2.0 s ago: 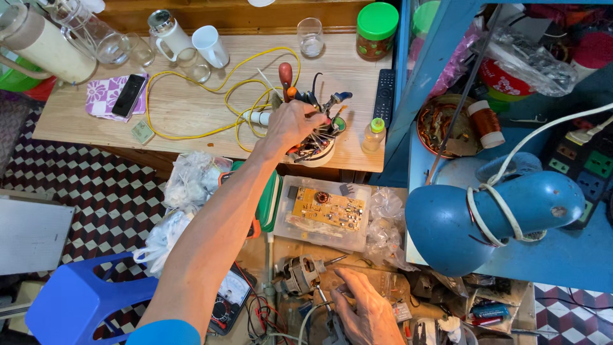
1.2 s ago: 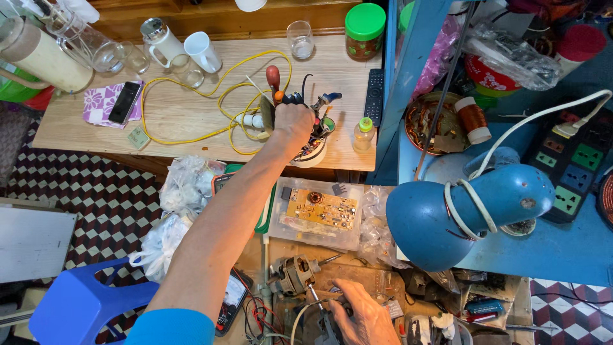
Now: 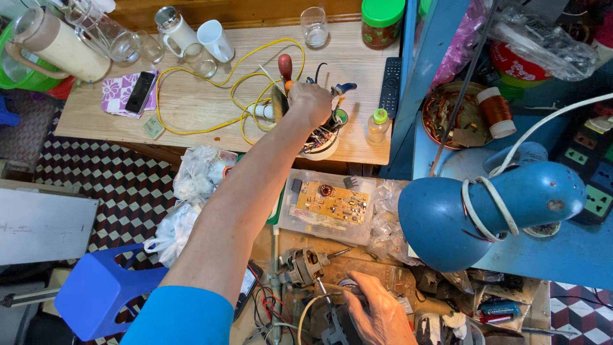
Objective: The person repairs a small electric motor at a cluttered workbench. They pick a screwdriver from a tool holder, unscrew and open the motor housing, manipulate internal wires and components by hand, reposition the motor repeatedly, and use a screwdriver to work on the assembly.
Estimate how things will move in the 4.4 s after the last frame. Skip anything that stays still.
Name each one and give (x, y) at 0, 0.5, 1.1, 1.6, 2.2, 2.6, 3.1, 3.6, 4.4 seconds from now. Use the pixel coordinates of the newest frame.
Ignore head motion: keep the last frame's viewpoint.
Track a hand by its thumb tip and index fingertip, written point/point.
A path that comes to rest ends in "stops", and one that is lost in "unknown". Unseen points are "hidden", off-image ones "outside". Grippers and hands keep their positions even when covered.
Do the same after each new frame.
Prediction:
bundle of white cable ties: hidden hidden (308, 117) (270, 162) (308, 342) (318, 337) (323, 340) (332, 334) outside
left hand: (318, 111)/(317, 106) (324, 113)/(325, 112) (303, 109)/(299, 103) (238, 181)/(246, 168) outside outside outside outside outside
right hand: (349, 295)/(353, 271) (359, 291)/(362, 267) (352, 301)/(358, 276) (326, 307)/(323, 289) outside outside outside outside outside

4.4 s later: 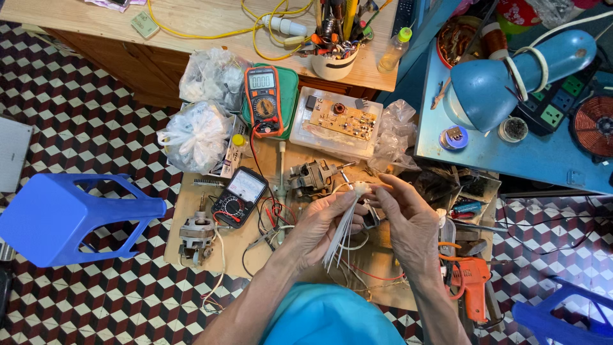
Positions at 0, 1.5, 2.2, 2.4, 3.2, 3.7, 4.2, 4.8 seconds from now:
bundle of white cable ties: (346, 220) (286, 168) stops
single white cable tie: hidden (379, 218) (425, 257) (444, 249) (451, 248) (450, 245) (456, 246) (470, 253)
left hand: (347, 194)/(359, 198) (380, 232)/(384, 214) (446, 266)/(443, 254) (437, 248)/(434, 236) (424, 230)/(414, 213) (424, 230)/(416, 214) (439, 241)/(433, 222) (436, 240)/(430, 222)
right hand: (382, 194)/(380, 177) (424, 230)/(419, 227) (464, 264)/(456, 253) (474, 263)/(468, 251) (497, 238)/(463, 238) (479, 257)/(466, 260) (482, 253)/(468, 246) (462, 265)/(441, 255)

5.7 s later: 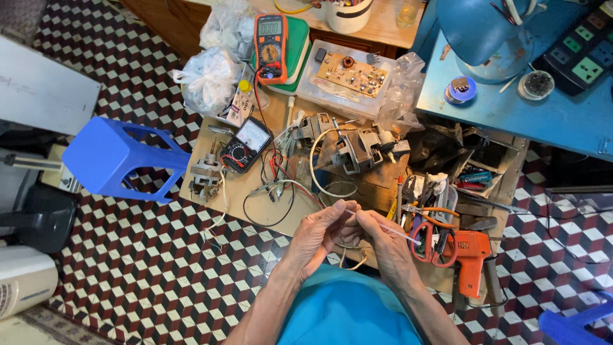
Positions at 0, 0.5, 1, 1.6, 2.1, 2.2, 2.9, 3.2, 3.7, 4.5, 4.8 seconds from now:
single white cable tie: (384, 226) (339, 221) (356, 207) (424, 187) (425, 164) (419, 159) (406, 115) (410, 105) (402, 106) (408, 110) (386, 118)
grey electric motor with gearbox and wires: (360, 150) (360, 150) (360, 150) (360, 150) (360, 150) (353, 143) (340, 137) stops
left hand: (336, 205)/(353, 207) (309, 188)/(322, 200) (328, 180)/(335, 185) (385, 178)/(388, 179) (386, 156)/(372, 115) (382, 148)/(372, 101) (384, 114)/(373, 91) (383, 114)/(371, 92) (377, 118)/(364, 94) stops
right hand: (364, 215)/(349, 224) (324, 203)/(313, 201) (340, 188)/(328, 192) (407, 178)/(397, 180) (433, 144)/(419, 137) (425, 140)/(412, 135) (389, 107)/(383, 109) (390, 95)/(382, 109) (379, 107)/(376, 118) (385, 108)/(381, 116) (383, 116)/(382, 125)

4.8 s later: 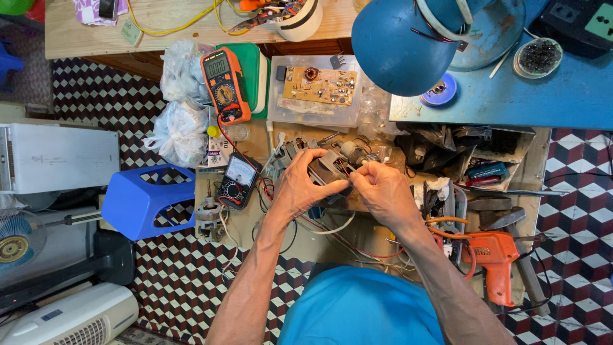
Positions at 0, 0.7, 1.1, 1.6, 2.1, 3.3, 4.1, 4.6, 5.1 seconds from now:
single white cable tie: (359, 173) (366, 177) (361, 194) (367, 173) (361, 163) (355, 172) (370, 223) (392, 213) (410, 205)
grey electric motor with gearbox and wires: (331, 170) (332, 172) (337, 174) (340, 180) stops
left hand: (345, 185)/(324, 153) (342, 186)/(323, 154) (345, 195)/(320, 159) (330, 172)/(325, 165) (324, 168)/(322, 161) (328, 170)/(324, 162) (340, 199)/(338, 183) (332, 186)/(331, 178) (351, 206)/(341, 185)
right hand: (354, 174)/(357, 182) (358, 174)/(366, 174) (340, 174)/(344, 167) (364, 165)/(359, 162) (347, 167)/(349, 176) (360, 172)/(362, 180) (347, 210)/(350, 202) (390, 193)/(381, 183) (411, 195)/(400, 185)

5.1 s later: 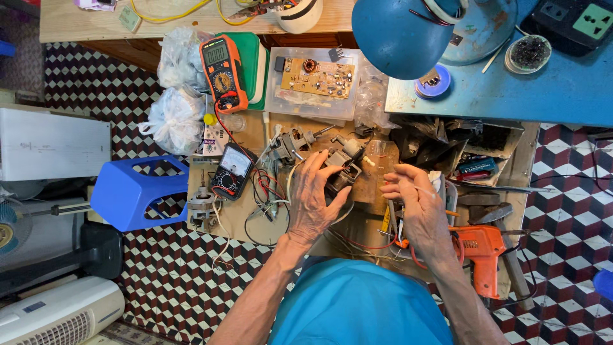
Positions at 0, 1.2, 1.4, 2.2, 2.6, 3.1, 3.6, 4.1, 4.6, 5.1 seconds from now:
single white cable tie: (404, 187) (399, 186) (399, 189) (365, 229) (372, 223) (364, 215) (342, 179) (363, 179) (347, 169) (356, 156)
grey electric motor with gearbox and wires: (340, 171) (339, 170) (337, 169) (323, 174) (323, 174) (323, 174) (325, 168) (339, 177) (334, 183) (330, 164)
left hand: (347, 188)/(338, 166) (330, 197)/(334, 177) (328, 202)/(326, 176) (318, 229)/(327, 214) (315, 230)/(324, 222) (303, 197)/(290, 136) (305, 198)/(310, 158) (335, 202)/(311, 160) (323, 190)/(313, 162) (326, 169)/(300, 143)
right hand: (406, 176)/(395, 169) (388, 183)/(376, 177) (389, 187)/(376, 180) (354, 234)/(352, 212) (366, 224)/(360, 213) (362, 216)/(359, 206) (324, 175)/(325, 162) (361, 182)/(357, 172) (344, 173)/(343, 161) (351, 157)/(349, 148)

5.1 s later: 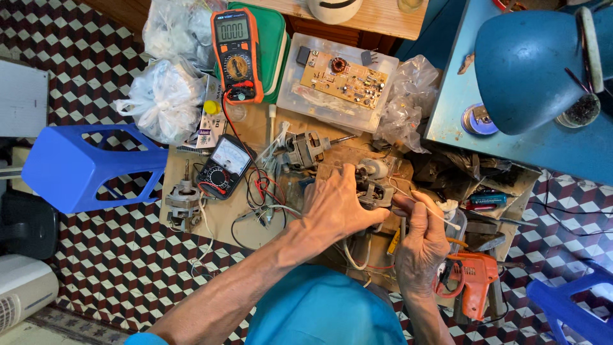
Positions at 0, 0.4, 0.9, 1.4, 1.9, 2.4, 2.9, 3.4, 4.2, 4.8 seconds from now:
single white cable tie: (423, 206) (428, 204) (407, 201) (435, 196) (425, 216) (421, 193) (404, 193) (404, 190) (403, 196) (403, 199)
grey electric motor with gearbox and wires: (370, 195) (374, 194) (351, 195) (340, 194) (341, 194) (339, 196) (339, 198) (343, 196) (343, 195) (333, 195)
left hand: (386, 214)/(350, 174) (384, 216)/(354, 175) (363, 209)/(344, 179) (346, 210)/(332, 175) (350, 207)/(338, 185) (348, 208)/(341, 185) (346, 210)/(343, 189) (358, 206)/(359, 180) (357, 211)/(346, 165) (355, 219)/(337, 170)
right hand: (419, 207)/(413, 193) (427, 205)/(417, 192) (409, 202)/(400, 190) (431, 199)/(417, 192) (424, 218)/(409, 214) (423, 193)/(405, 195) (404, 196)/(390, 199) (406, 191)/(394, 194) (408, 195)/(396, 196) (406, 201)/(394, 201)

